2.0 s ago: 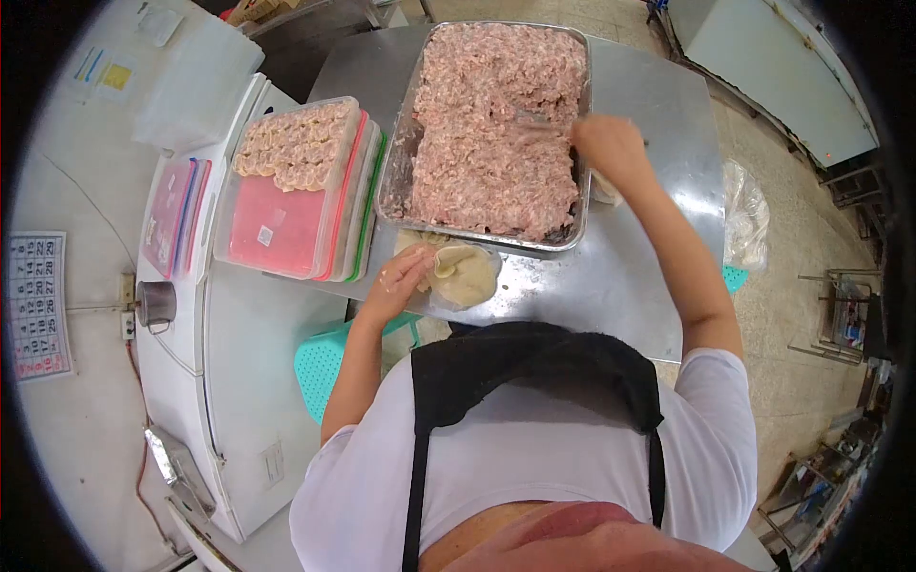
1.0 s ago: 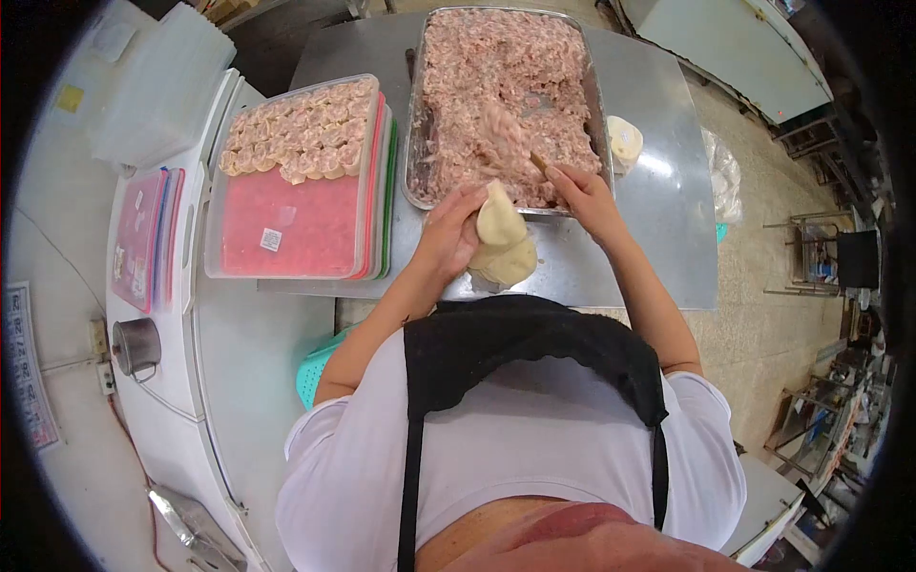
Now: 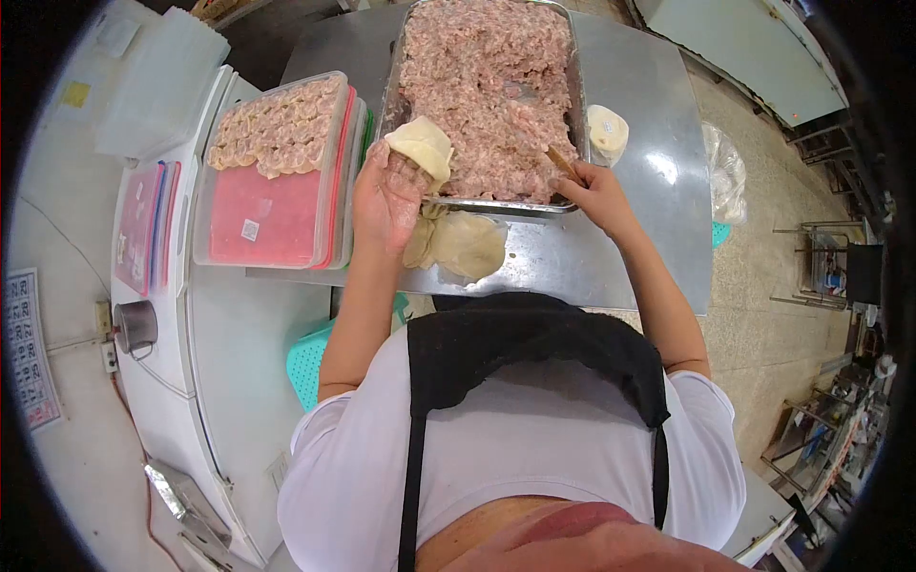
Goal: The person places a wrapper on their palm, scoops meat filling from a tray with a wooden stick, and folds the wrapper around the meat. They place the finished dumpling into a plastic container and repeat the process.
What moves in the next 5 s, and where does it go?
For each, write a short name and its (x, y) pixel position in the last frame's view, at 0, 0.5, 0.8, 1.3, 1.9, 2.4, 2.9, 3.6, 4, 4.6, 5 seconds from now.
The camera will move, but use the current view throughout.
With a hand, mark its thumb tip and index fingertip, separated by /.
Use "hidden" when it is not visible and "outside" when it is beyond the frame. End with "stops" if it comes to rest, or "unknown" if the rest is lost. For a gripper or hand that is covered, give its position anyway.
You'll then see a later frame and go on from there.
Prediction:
wooden spreading stick: (560, 162) (525, 166) (572, 144) (549, 110) (537, 142) (532, 129) (484, 126) (538, 97) (523, 158) (531, 123) (567, 122)
round dumpling wrapper: (419, 146) (436, 141) (410, 134) (484, 167) (443, 130) (421, 124) (429, 119) (467, 92) (503, 165) (456, 144) (473, 152)
round dumpling wrapper: hidden (502, 185) (561, 180) stops
left hand: (380, 140)/(399, 127) (395, 131)/(406, 114) (377, 104)/(408, 85) (465, 129)/(478, 134) (425, 118)/(434, 116) (399, 103)/(412, 90) (371, 96)/(420, 79) (469, 87)/(467, 67) (524, 182)/(519, 146) (492, 147)/(469, 131) (507, 170)/(490, 118)
right hand: (555, 179)/(564, 187) (513, 191)/(517, 189) (572, 163)/(580, 162) (573, 123)/(562, 121) (553, 155)/(559, 154) (545, 133)/(550, 158) (515, 134)/(518, 118) (582, 108)/(578, 123) (562, 157)/(549, 146) (568, 134)/(561, 118) (601, 134)/(594, 127)

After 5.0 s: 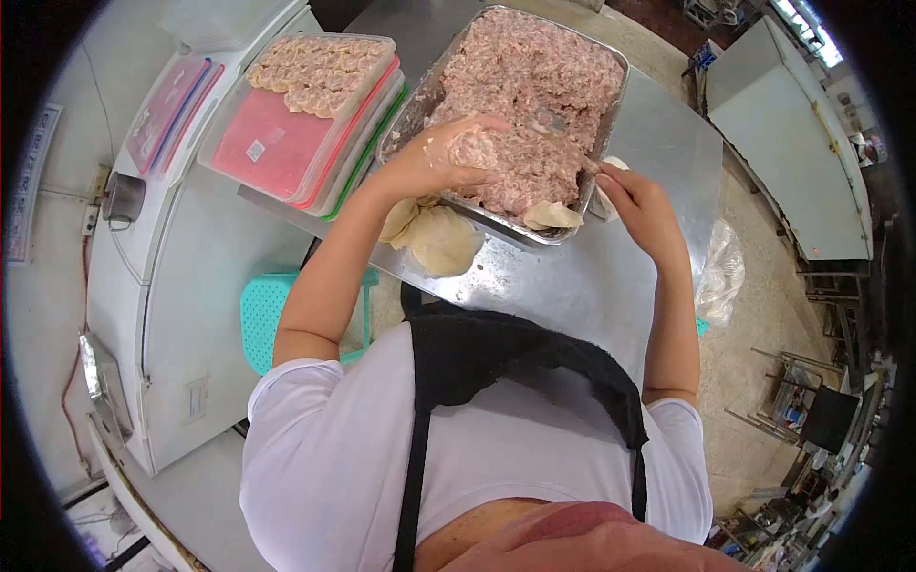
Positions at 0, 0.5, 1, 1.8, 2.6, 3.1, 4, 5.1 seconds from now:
wooden spreading stick: (575, 157) (477, 156) (375, 148) (548, 210) (593, 191) (559, 147) (517, 189) (507, 180)
round dumpling wrapper: (471, 150) (422, 140) (262, 135) (271, 91) hidden hidden hidden hidden
round dumpling wrapper: (552, 216) (552, 216) (552, 216) (552, 216) (553, 192) (407, 157) (423, 206) (413, 152)
left hand: (495, 177)/(500, 126) (451, 175)/(446, 142) (271, 164)/(279, 129) (284, 106)/(286, 66) (548, 194)/(550, 183) (417, 155)/(415, 148) (413, 195)/(429, 190) (403, 139)/(417, 129)
right hand: (603, 179)/(601, 172) (524, 183)/(526, 159) (396, 175)/(407, 157) (540, 255)/(531, 241) (621, 219)/(618, 237) (575, 170)/(574, 173) (524, 197)/(528, 205) (514, 183)/(519, 192)

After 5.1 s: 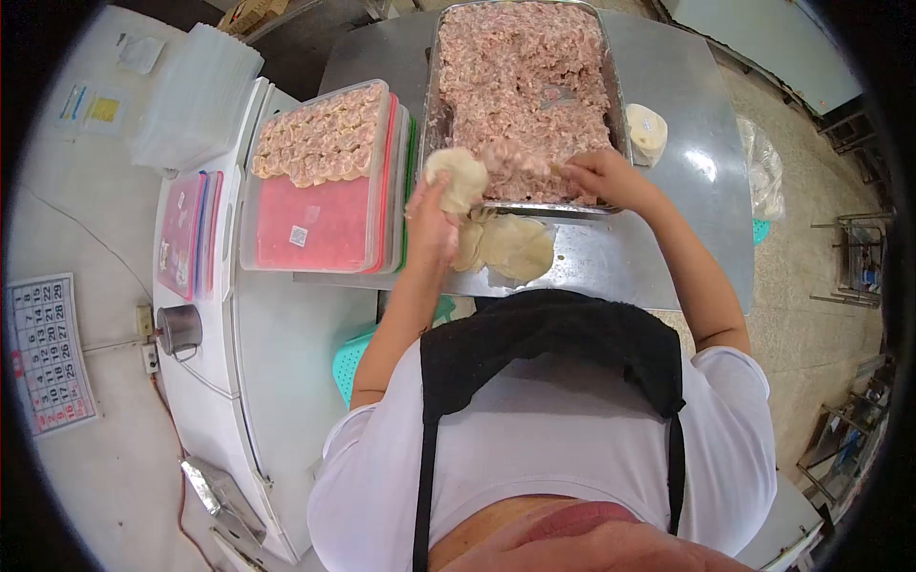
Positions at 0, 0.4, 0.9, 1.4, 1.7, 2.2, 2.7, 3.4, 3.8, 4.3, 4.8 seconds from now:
wooden spreading stick: (555, 169) (518, 132) (540, 143) (613, 147) (584, 160) (598, 148) (562, 127) (510, 162) (487, 151) (561, 168) (538, 158)
round dumpling wrapper: (457, 177) (476, 118) (486, 137) (544, 128) (549, 155) (509, 153) (492, 139) (455, 158) (432, 142) (263, 190) (272, 178)
left hand: (446, 169)/(453, 155) (431, 97)/(468, 82) (429, 102)/(480, 95) (554, 134)/(531, 82) (565, 174)/(569, 139) (530, 164)/(507, 139) (530, 158)/(518, 127) (484, 182)/(478, 132) (467, 162)/(459, 114) (273, 189)/(250, 169) (290, 180)/(263, 151)
right hand: (564, 169)/(570, 175) (530, 140)/(528, 133) (589, 157)/(587, 139) (630, 147)/(621, 149) (616, 164)/(600, 154) (624, 149)/(623, 144) (602, 152)/(598, 135) (562, 185)/(562, 157) (537, 178)/(536, 152) (564, 190)/(562, 183) (559, 187)/(550, 204)

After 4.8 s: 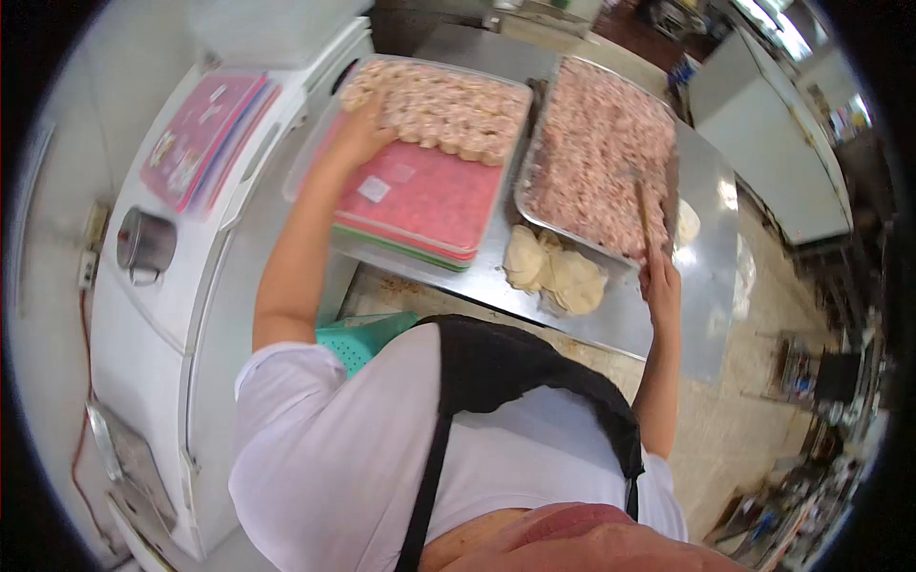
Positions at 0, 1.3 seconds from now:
wooden spreading stick: (644, 217) (669, 191)
left hand: (389, 127)/(376, 83) (585, 265)/(583, 262)
right hand: (654, 244)/(637, 255) (690, 199)/(691, 203)

